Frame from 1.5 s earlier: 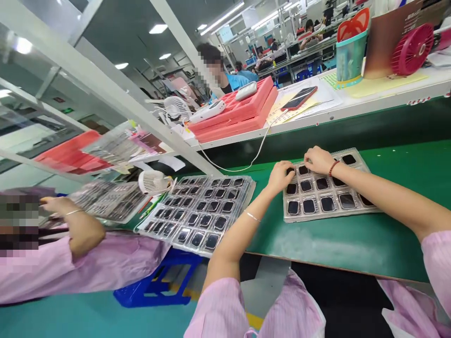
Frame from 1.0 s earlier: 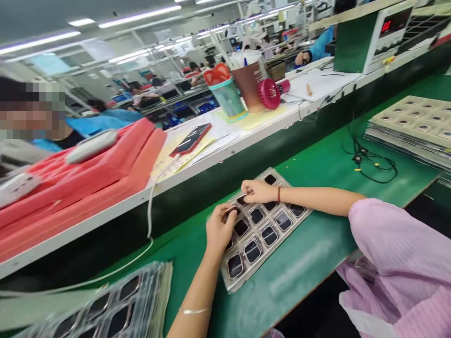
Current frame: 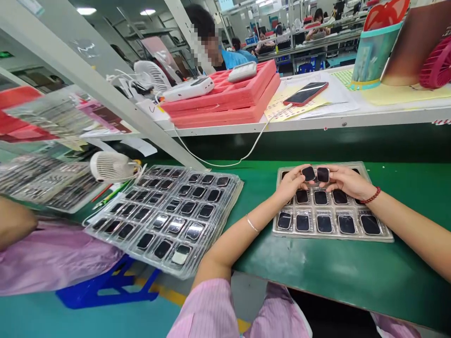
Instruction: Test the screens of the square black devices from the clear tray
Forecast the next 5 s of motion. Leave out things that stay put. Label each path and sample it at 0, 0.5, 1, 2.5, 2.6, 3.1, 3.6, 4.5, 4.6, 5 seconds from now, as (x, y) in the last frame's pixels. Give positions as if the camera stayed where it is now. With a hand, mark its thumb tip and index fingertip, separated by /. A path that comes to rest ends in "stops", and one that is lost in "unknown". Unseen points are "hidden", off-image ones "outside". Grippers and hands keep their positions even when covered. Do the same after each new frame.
square black smartwatch body: (309, 174) (307, 177) (307, 175) hidden (301, 179) (299, 174) (268, 104) (286, 88) (288, 88) (289, 85)
square black smartwatch body: (323, 175) (323, 177) (324, 177) (323, 176) (322, 176) (319, 166) (349, 79) (397, 96) (392, 103) (403, 99)
right hand: (323, 176)/(315, 171) (324, 183)/(314, 174) (322, 183)/(317, 174) (316, 179)/(316, 176) (317, 177)/(314, 176) (315, 164)/(315, 164) (342, 79)/(322, 76) (377, 93)/(344, 87) (379, 107)/(344, 89) (386, 95)/(347, 89)

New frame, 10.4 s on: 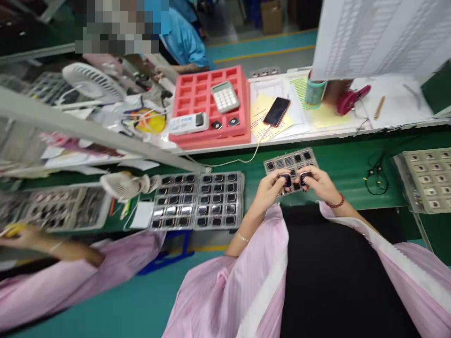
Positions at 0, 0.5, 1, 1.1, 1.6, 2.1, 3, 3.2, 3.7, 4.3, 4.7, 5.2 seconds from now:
square black smartwatch body: (285, 180) (285, 180) (286, 184) (286, 185) (285, 184) (284, 184) (283, 183) (279, 173) (281, 175) (279, 174) (279, 167) (278, 173)
square black smartwatch body: (306, 178) (303, 178) (304, 182) (304, 182) (302, 182) (301, 181) (300, 180) (300, 169) (300, 174) (298, 173) (300, 165) (299, 171)
left hand: (289, 178)/(290, 173) (292, 184)/(291, 172) (289, 181)/(292, 178) (289, 182)/(292, 178) (289, 181)/(291, 178) (288, 181)/(290, 178) (286, 182)/(289, 175) (287, 184)/(285, 167) (291, 180)/(287, 165) (288, 179)/(287, 166) (285, 179)/(284, 162) (287, 178)/(284, 163)
right hand: (301, 179)/(297, 175) (300, 186)/(296, 173) (299, 181)/(296, 179) (299, 181)/(295, 179) (298, 180)/(294, 178) (297, 180)/(293, 178) (297, 180)/(292, 174) (300, 181)/(295, 164) (297, 180)/(292, 166) (296, 175)/(290, 168) (298, 177)/(295, 163) (296, 178)/(291, 166)

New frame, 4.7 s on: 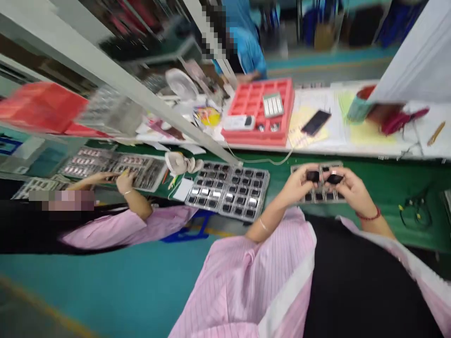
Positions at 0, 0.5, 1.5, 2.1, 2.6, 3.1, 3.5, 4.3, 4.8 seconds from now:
square black smartwatch body: (313, 176) (312, 181) (314, 186) (315, 185) (313, 187) (315, 183) (318, 189) stops
square black smartwatch body: (335, 178) (332, 184) (336, 189) (334, 187) (335, 190) (339, 186) (341, 192) (342, 189) (339, 192)
left hand: (317, 188)/(318, 171) (321, 187)/(319, 173) (322, 196)/(322, 177) (322, 196)/(322, 175) (323, 193)/(321, 177) (326, 193)/(322, 179) (326, 185)/(324, 184) (325, 187)/(326, 179) (328, 191)/(324, 186)
right hand: (331, 189)/(330, 175) (329, 189)/(325, 176) (331, 194)/(326, 179) (329, 196)/(326, 178) (331, 193)/(325, 182) (335, 193)/(330, 180) (337, 188)/(331, 185) (334, 191)/(332, 184) (333, 193)/(328, 188)

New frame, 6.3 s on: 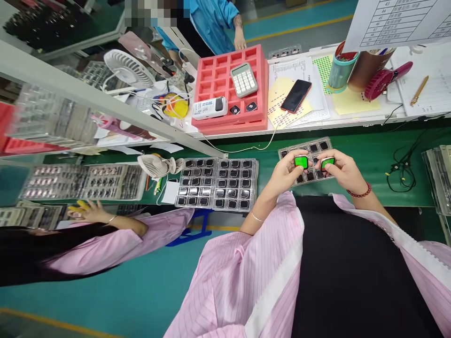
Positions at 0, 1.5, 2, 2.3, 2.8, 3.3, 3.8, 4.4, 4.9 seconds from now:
square black smartwatch body: (301, 162) (301, 161) (302, 162) (300, 154) (298, 143) (301, 145) (301, 150) (300, 169) (297, 166)
square black smartwatch body: (328, 164) (322, 162) (323, 162) (328, 152) (330, 144) (327, 147) (321, 150) (319, 169) (314, 166)
left hand: (308, 166)/(308, 153) (311, 170)/(309, 151) (312, 169)/(308, 149) (306, 163)/(305, 145) (287, 135)/(309, 141) (309, 154)/(304, 135) (308, 158)/(308, 138) (307, 172)/(308, 161) (303, 170)/(303, 160)
right hand: (321, 166)/(317, 159) (318, 171)/(313, 153) (319, 169)/(314, 151) (328, 158)/(323, 142) (338, 135)/(313, 148) (318, 154)/(318, 139) (315, 160)/(312, 145) (312, 175)/(309, 164) (310, 174)/(305, 163)

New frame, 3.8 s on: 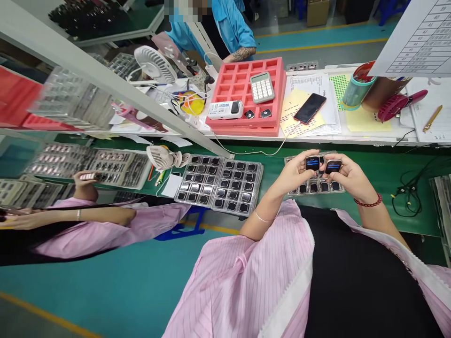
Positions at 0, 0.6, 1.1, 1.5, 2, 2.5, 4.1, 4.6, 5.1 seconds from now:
square black smartwatch body: (312, 163) (309, 182) (306, 179) (303, 177) (303, 182) (307, 191) (302, 250) (330, 269) (375, 299)
square black smartwatch body: (333, 166) (328, 184) (323, 181) (320, 177) (320, 182) (326, 190) (367, 193) (418, 301) (401, 189)
left hand: (319, 173)/(321, 153) (316, 187)/(317, 175) (312, 183)/(313, 173) (309, 184)/(310, 171) (309, 188)/(309, 175) (315, 191)/(313, 184) (288, 268)/(333, 235) unknown
right hand: (326, 175)/(324, 160) (321, 189)/(318, 178) (318, 188)/(314, 176) (317, 186)/(312, 173) (316, 190)/(311, 179) (323, 195)/(316, 186) (389, 186)/(353, 179) unknown

